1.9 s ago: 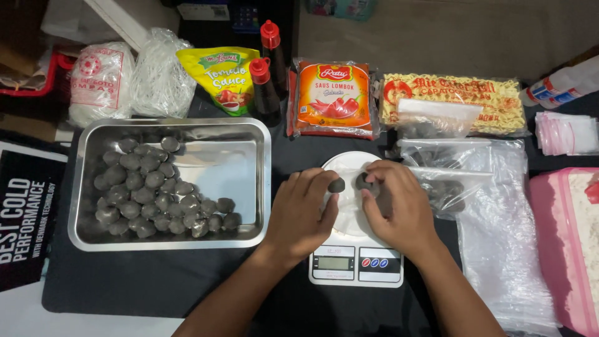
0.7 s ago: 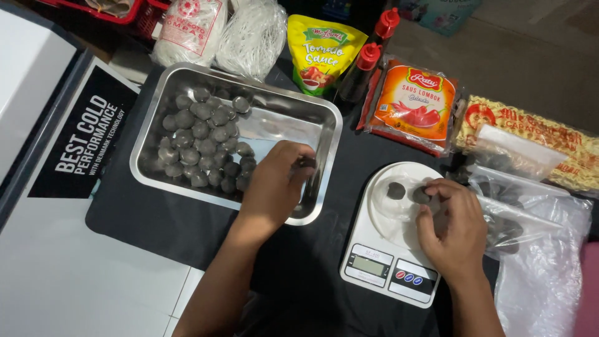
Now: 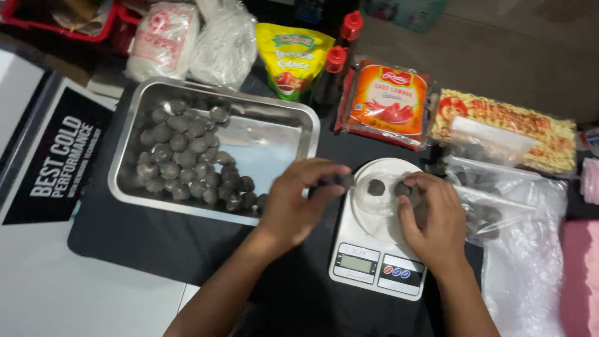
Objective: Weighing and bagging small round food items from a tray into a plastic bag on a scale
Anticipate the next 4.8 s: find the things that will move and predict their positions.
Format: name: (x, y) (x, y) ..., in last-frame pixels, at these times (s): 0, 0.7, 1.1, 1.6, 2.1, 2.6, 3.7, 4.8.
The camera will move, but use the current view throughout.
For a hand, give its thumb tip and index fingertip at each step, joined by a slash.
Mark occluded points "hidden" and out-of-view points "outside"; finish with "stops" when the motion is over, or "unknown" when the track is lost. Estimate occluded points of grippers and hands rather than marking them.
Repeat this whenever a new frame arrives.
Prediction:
dark gray meatball: (376, 187) hidden hidden hidden hidden hidden (391, 189) (390, 190)
dark gray meatball: (405, 192) (420, 196) hidden hidden hidden hidden (417, 196) (418, 195)
dark gray meatball: (344, 180) (406, 192) (407, 195) (402, 193) stops
left hand: (346, 187)/(346, 168) (399, 196)/(399, 189) (396, 195)/(405, 187) (394, 197)/(399, 185) (396, 197)/(404, 182) (398, 197)/(406, 180) (391, 198)/(403, 182) (390, 197)/(404, 177)
right hand: (401, 196)/(407, 186) (410, 199)/(416, 189) (414, 198)/(409, 191) (404, 198)/(406, 187) stops

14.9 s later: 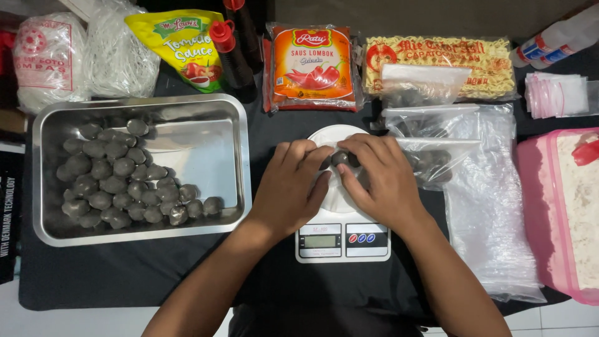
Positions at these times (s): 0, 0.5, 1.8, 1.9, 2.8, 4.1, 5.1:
clear plastic bag: (336, 190) (336, 190) (336, 190) (336, 190) (345, 185) (347, 180) (360, 172)
dark gray meatball: (353, 160) (353, 161) (357, 162) (358, 163) (367, 161) hidden hidden
dark gray meatball: (339, 158) (339, 159) (342, 158) (342, 159) (350, 160) (349, 172) hidden
left hand: (328, 171)/(335, 148) (328, 172)/(334, 150) (332, 174)/(335, 153) (332, 174)/(338, 147) (329, 182)/(337, 177) (329, 175)/(327, 161) (318, 179)/(336, 161)
right hand: (339, 165)/(338, 145) (338, 166)/(338, 146) (342, 167)/(343, 144) (345, 170)/(342, 146) (367, 179)/(359, 171) (367, 182)/(378, 174) (400, 181)/(401, 176)

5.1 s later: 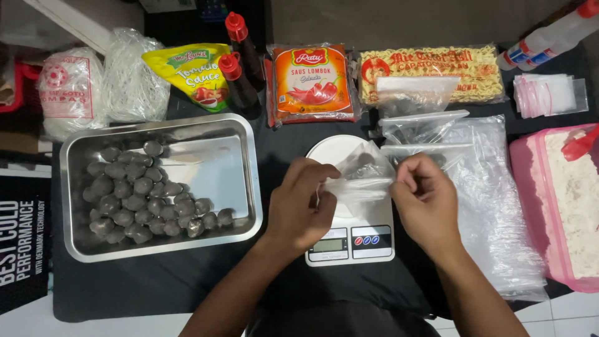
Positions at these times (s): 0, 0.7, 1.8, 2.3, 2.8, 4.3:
clear plastic bag: (360, 180) (350, 189) (356, 197) (346, 191) (347, 185) (356, 198)
dark gray meatball: (225, 217) (225, 217) (225, 217) (225, 217) hidden (354, 199)
left hand: (322, 189)/(337, 172) (331, 186)/(341, 160) (333, 207)/(335, 152) (290, 205)/(310, 164) (235, 221)/(239, 208) (342, 208)/(349, 208)
right hand: (398, 186)/(399, 181) (375, 204)/(366, 183) (404, 211)/(391, 163) (368, 205)/(360, 166) (382, 219)/(384, 196) (360, 221)/(353, 216)

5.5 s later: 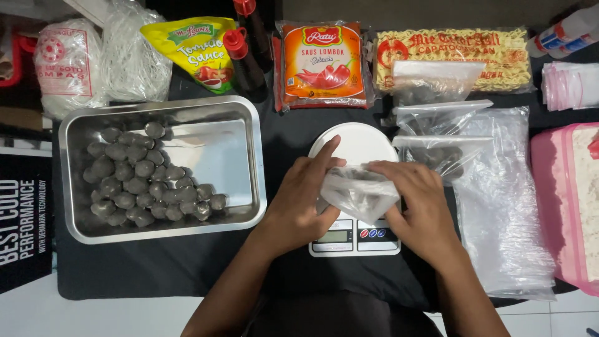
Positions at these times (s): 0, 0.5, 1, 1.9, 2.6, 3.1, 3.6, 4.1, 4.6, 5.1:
clear plastic bag: (359, 192) (360, 190) (361, 191) (355, 191) (360, 187) (371, 192) (371, 194) (379, 193) (372, 196) (375, 196)
dark gray meatball: (203, 211) (203, 211) (203, 211) (271, 191) (342, 204) (360, 198) (363, 196) hidden hidden hidden
left hand: (332, 209)/(337, 140) (328, 202)/(341, 201) (325, 205)/(336, 199) (277, 201)/(275, 181) (335, 213)/(345, 191) (350, 200)/(365, 204) (338, 219)/(365, 207) (346, 216)/(368, 195) (275, 217)/(288, 191) (205, 206)/(206, 211)
right hand: (386, 200)/(372, 168) (386, 190)/(388, 182) (383, 196)/(400, 173) (387, 199)/(404, 179) (389, 195)/(398, 182) (394, 191)/(403, 190) (393, 199)/(417, 184) (408, 193)/(422, 186) (416, 207)/(420, 187) (419, 205)/(421, 186)

